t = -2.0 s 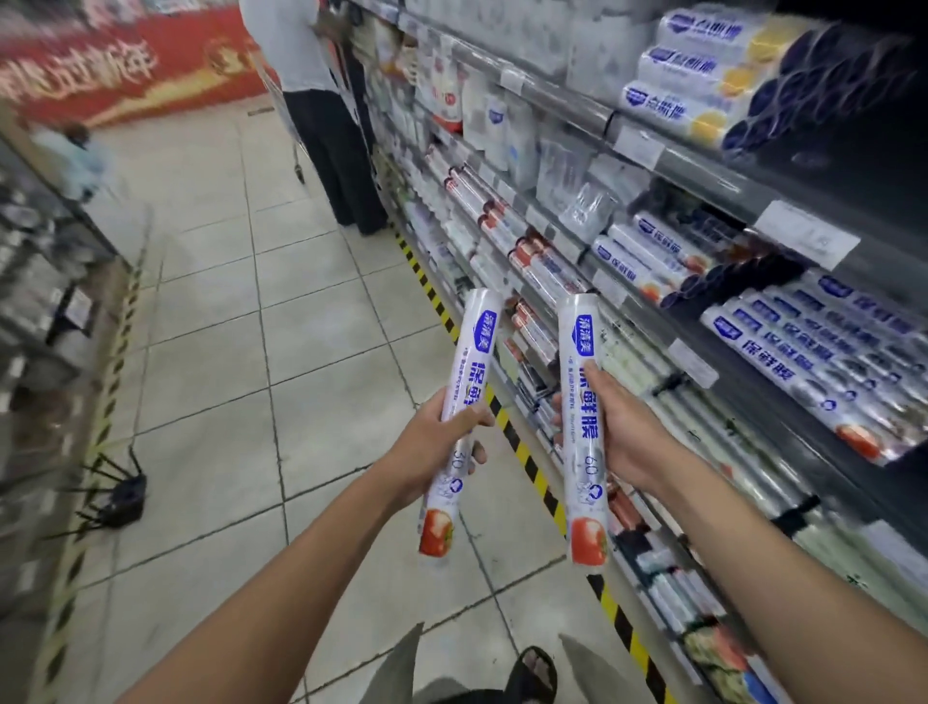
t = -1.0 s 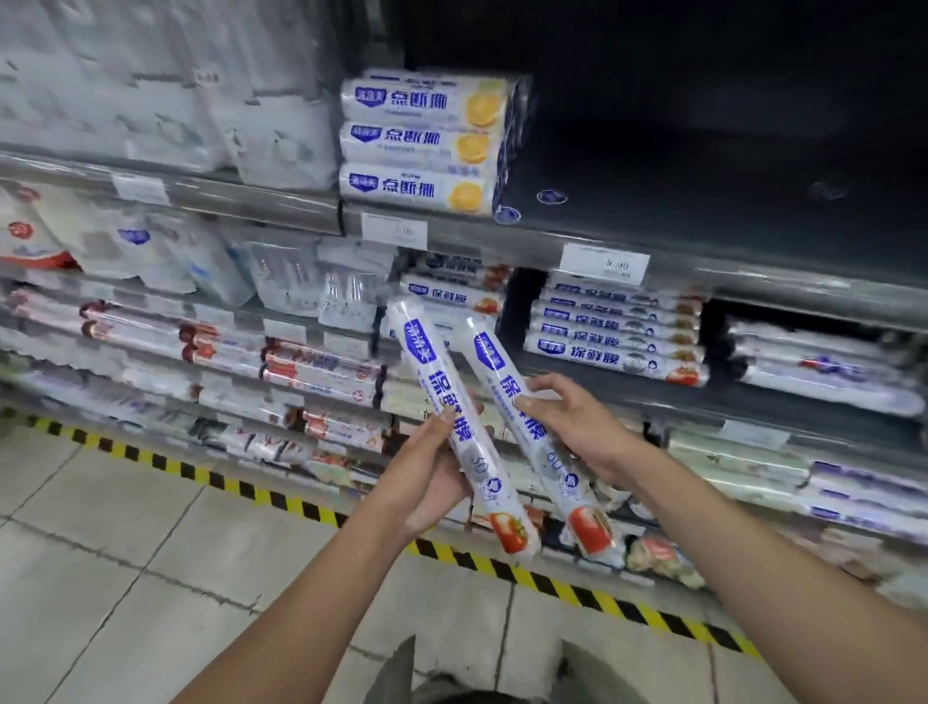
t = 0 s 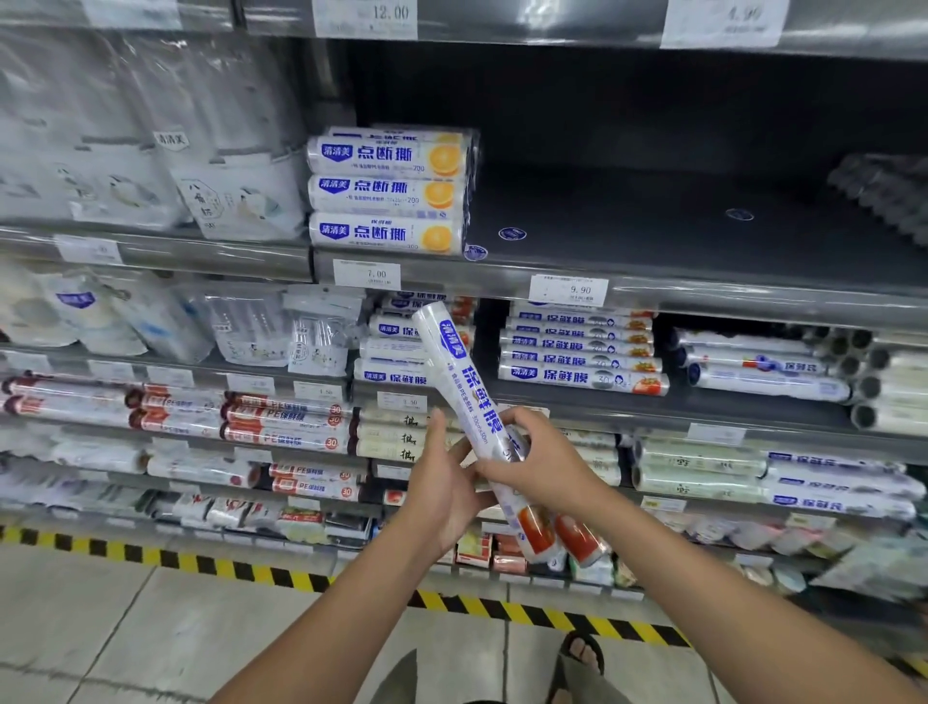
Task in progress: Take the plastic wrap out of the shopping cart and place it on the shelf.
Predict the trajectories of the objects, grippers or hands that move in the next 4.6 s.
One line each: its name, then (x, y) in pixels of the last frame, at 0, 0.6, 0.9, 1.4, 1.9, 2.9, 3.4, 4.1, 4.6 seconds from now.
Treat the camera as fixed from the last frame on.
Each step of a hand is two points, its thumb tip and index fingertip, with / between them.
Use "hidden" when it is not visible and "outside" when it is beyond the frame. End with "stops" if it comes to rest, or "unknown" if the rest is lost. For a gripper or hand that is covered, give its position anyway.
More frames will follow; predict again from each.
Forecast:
white plastic wrap roll with tomato print: (484, 431) (552, 416) (601, 388) (589, 329) (585, 310) (585, 311) hidden hidden hidden
white plastic wrap roll with tomato print: (519, 467) (492, 453) (496, 433) (529, 398) (538, 390) (543, 390) (546, 374) (590, 208) (596, 177)
left hand: (444, 410)/(486, 416) (469, 433)/(473, 426) (467, 421)/(470, 416) (504, 396)/(498, 394) (510, 391)/(510, 386) (517, 390)/(517, 386) (518, 377)/(514, 377) (533, 239)/(534, 234) (504, 234)/(502, 205)
right hand: (474, 469)/(486, 428) (543, 438)/(552, 407) (594, 399)/(605, 382) (601, 345)/(602, 316) (588, 323)/(588, 303) (593, 331)/(591, 311) (563, 400)/(548, 367) (615, 241)/(610, 203) (608, 194)/(610, 169)

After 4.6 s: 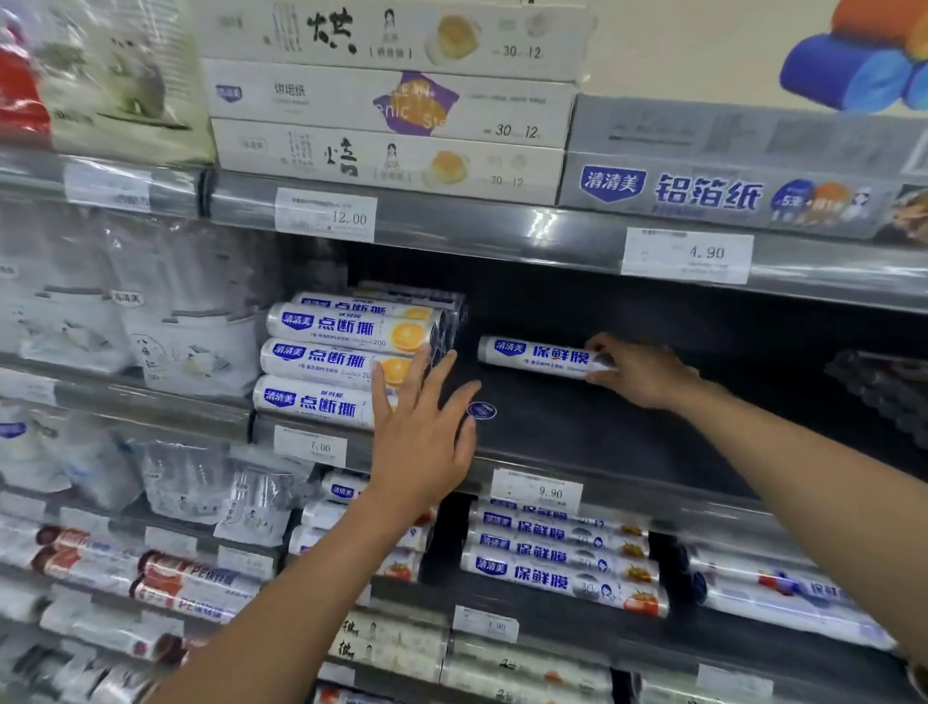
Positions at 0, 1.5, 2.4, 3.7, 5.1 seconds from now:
white plastic wrap roll with tomato print: (573, 361) (545, 326) stops
left hand: (465, 419)/(467, 386) (455, 420)/(464, 403) outside outside outside
right hand: (586, 379)/(589, 352) (546, 356)/(546, 338) outside outside outside

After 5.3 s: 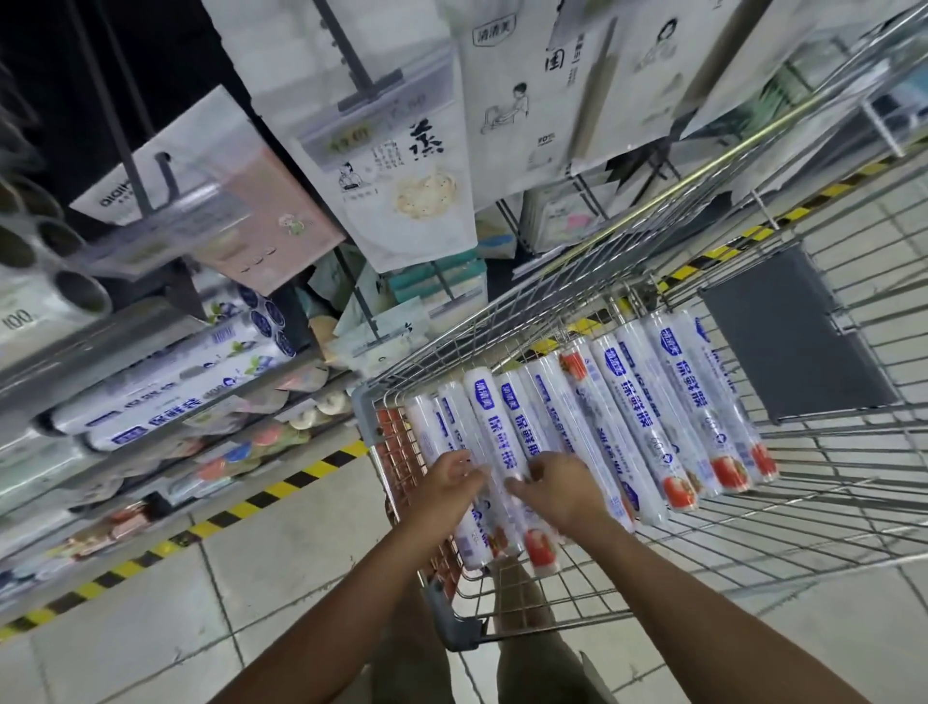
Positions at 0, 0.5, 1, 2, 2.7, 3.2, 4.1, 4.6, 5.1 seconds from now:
white plastic wrap roll with tomato print: (510, 467) (453, 489) (414, 537) hidden hidden hidden hidden hidden hidden
white plastic wrap roll with tomato print: (583, 443) (581, 444) (561, 467) outside outside hidden hidden outside hidden
left hand: (492, 466)/(476, 454) (477, 470)/(457, 456) (454, 488)/(423, 458) outside outside unknown
right hand: (507, 479)/(534, 491) (569, 462)/(596, 441) (544, 488)/(565, 478) outside unknown

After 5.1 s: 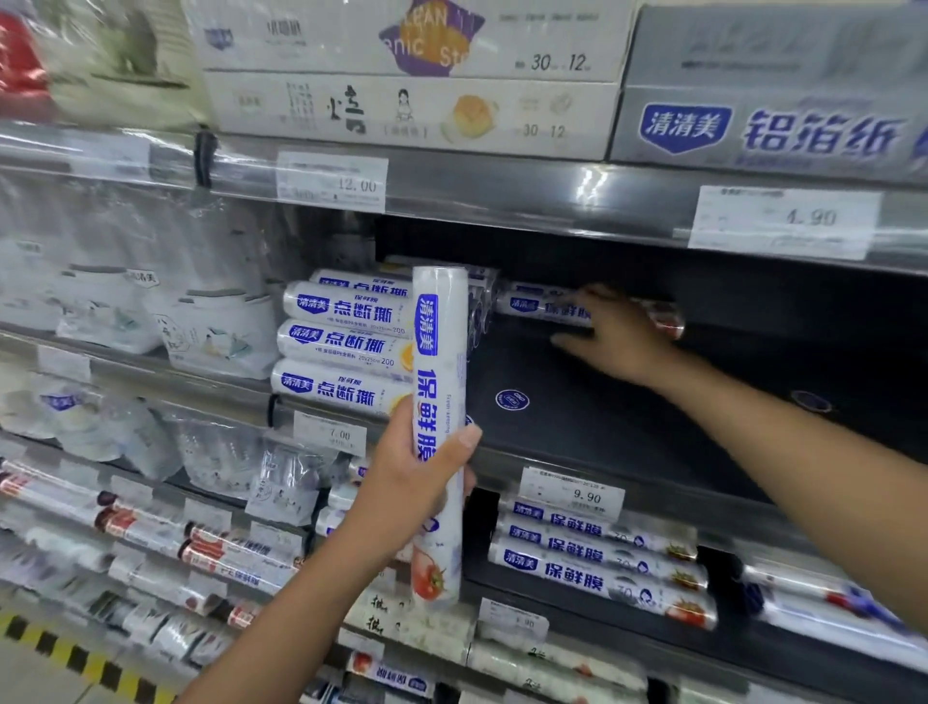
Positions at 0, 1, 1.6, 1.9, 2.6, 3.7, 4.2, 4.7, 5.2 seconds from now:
white plastic wrap roll with tomato print: (438, 435) (608, 335) (583, 321) (584, 320) (590, 332) stops
left hand: (469, 422)/(460, 417) (560, 422)/(554, 387) (554, 444)/(544, 425) (554, 444)/(544, 424) (551, 451)/(536, 429) outside unknown
right hand: (555, 343)/(559, 305) (599, 364)/(603, 311) (590, 338)/(590, 307) (587, 340)/(589, 306) (624, 458)/(622, 433) unknown

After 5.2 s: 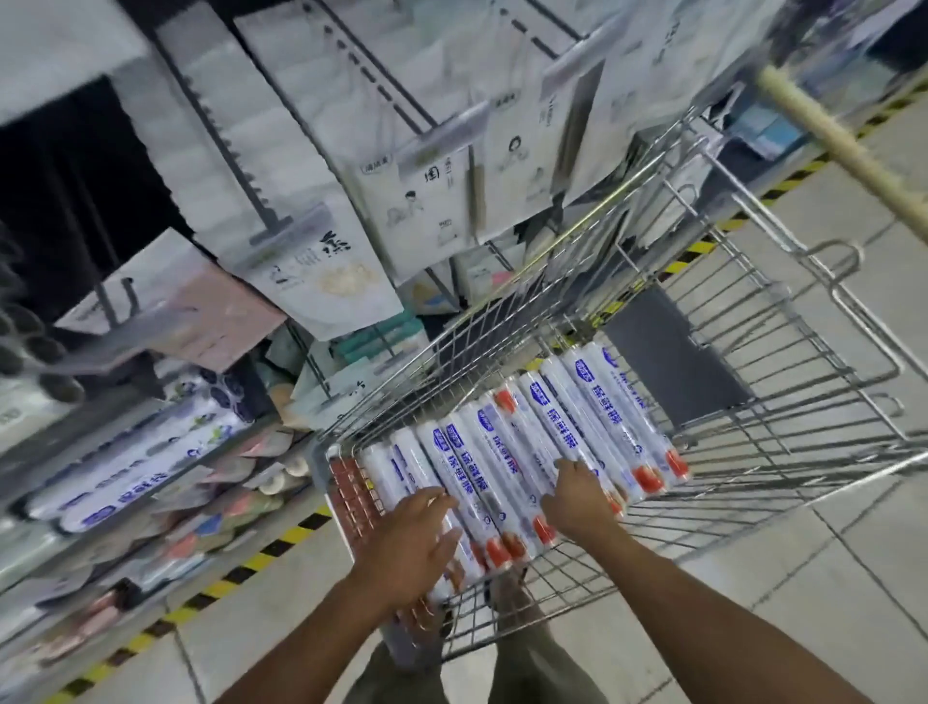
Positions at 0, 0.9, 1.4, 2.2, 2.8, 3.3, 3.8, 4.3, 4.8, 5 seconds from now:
white plastic wrap roll with tomato print: (551, 457) (460, 504) (444, 509) (259, 656) outside hidden hidden hidden hidden hidden
white plastic wrap roll with tomato print: hidden (585, 414) (586, 426) (403, 545) outside hidden hidden hidden hidden hidden
left hand: (456, 526)/(457, 496) (476, 463)/(472, 468) (460, 473)/(452, 472) (273, 631)/(263, 612) outside unknown
right hand: (547, 498)/(559, 466) (491, 498)/(482, 492) (560, 459)/(582, 435) (417, 546)/(418, 531) outside outside unknown

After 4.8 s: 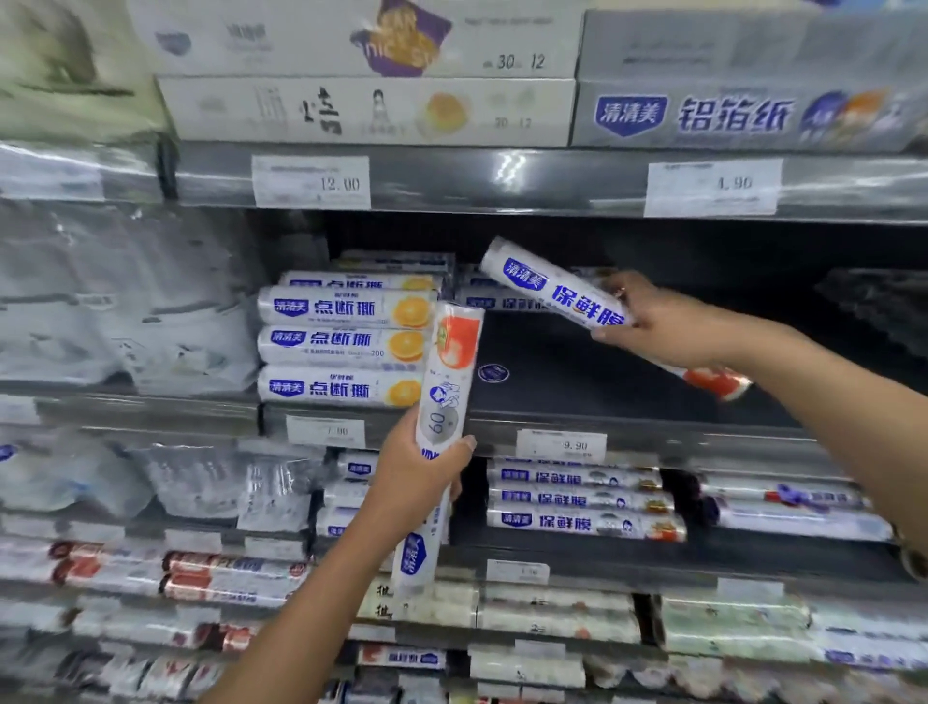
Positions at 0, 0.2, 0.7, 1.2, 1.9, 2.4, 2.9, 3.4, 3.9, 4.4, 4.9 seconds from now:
white plastic wrap roll with tomato print: (436, 447) (438, 430) (441, 423) (442, 427) (457, 438) (545, 417) (587, 388) (616, 319) (560, 314) (551, 318) (544, 320)
white plastic wrap roll with tomato print: (615, 319) (569, 301) (555, 303) (557, 304) (546, 303) stops
left hand: (469, 438)/(456, 430) (469, 422)/(458, 408) (469, 424)/(454, 417) (470, 424)/(456, 415) (496, 437)/(483, 408) (482, 504)/(478, 458) (497, 437)/(502, 394) (530, 401)/(539, 343) (548, 435)/(543, 403) stops
right hand: (593, 334)/(601, 294) (567, 323)/(565, 290) (544, 322)/(542, 295) (545, 316)/(539, 285) (489, 337)/(483, 297) (634, 328)/(645, 297) (586, 428)/(568, 355) (595, 345)/(590, 302) (541, 334)/(538, 305) (532, 340)/(529, 302) (576, 377)/(579, 351)

